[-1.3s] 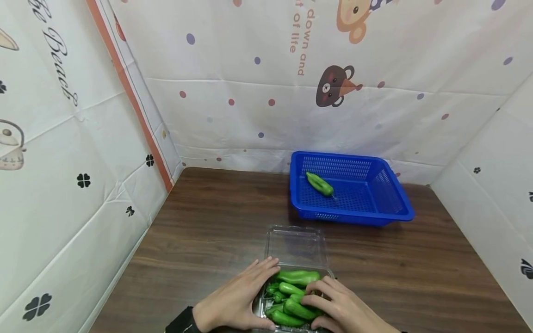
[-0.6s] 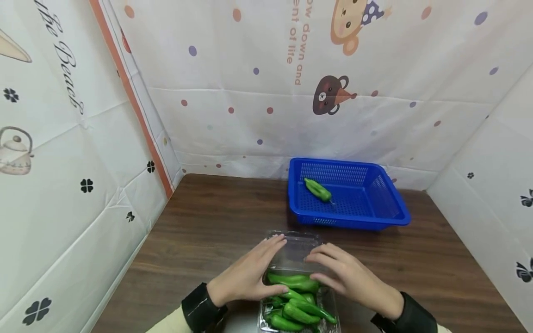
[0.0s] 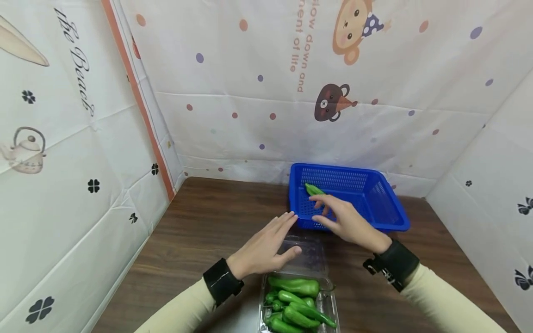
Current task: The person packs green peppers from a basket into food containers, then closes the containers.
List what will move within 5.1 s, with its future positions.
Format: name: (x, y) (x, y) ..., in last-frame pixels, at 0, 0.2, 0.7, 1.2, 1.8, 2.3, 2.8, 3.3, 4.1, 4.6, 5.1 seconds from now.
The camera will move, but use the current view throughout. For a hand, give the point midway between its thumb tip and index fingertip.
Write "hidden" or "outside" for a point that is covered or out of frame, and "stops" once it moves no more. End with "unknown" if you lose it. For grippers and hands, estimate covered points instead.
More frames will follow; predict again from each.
green pepper: (315, 191) (315, 191) (315, 191) (315, 191) (315, 191) (314, 196) (314, 196) (315, 193) (326, 188) (322, 201) (319, 219)
left hand: (301, 234) (304, 228) (303, 219) (301, 217) (301, 219) (302, 221) (302, 222) (302, 221) (302, 221) (300, 224) (295, 235)
right hand: (315, 211) (317, 196) (323, 187) (326, 191) (325, 195) (325, 197) (324, 198) (326, 196) (337, 196) (333, 211) (330, 231)

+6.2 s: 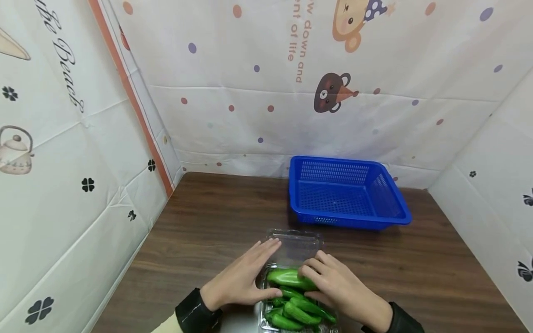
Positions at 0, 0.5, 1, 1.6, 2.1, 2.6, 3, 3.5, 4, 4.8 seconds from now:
green pepper: (292, 278) (288, 281) (292, 278) (306, 279) stops
left hand: (283, 269) (285, 296) (281, 301) (275, 268) (266, 249) (270, 260) (271, 263) (271, 256) (270, 256) (270, 277)
right hand: (304, 292) (300, 298) (303, 300) (310, 283) (335, 253) (331, 258) (333, 262) (336, 259) (339, 264) (337, 283)

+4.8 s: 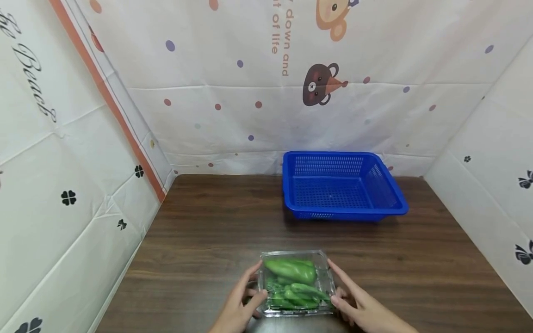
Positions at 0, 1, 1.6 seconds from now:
left hand: (266, 279) (264, 290) unknown

